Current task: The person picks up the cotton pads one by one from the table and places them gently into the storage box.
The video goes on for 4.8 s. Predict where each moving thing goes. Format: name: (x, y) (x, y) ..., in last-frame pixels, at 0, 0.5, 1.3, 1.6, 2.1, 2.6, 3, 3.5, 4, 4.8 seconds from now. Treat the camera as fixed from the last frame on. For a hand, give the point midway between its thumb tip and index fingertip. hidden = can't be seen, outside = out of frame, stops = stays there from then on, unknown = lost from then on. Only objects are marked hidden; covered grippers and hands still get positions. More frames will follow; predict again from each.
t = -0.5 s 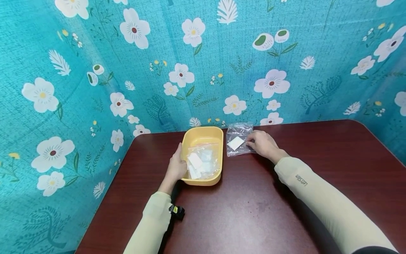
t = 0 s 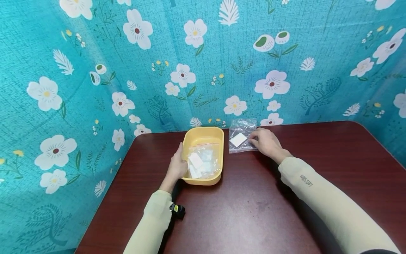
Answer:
clear plastic bag with white cotton pad: (242, 136) (246, 134) (243, 140) (240, 147) (236, 151) (219, 147) (204, 147) (200, 147) (201, 155) (202, 157)
right hand: (253, 141) (256, 139) (255, 145) (253, 152) (248, 155) (230, 151) (214, 151) (212, 152) (213, 156) (212, 158)

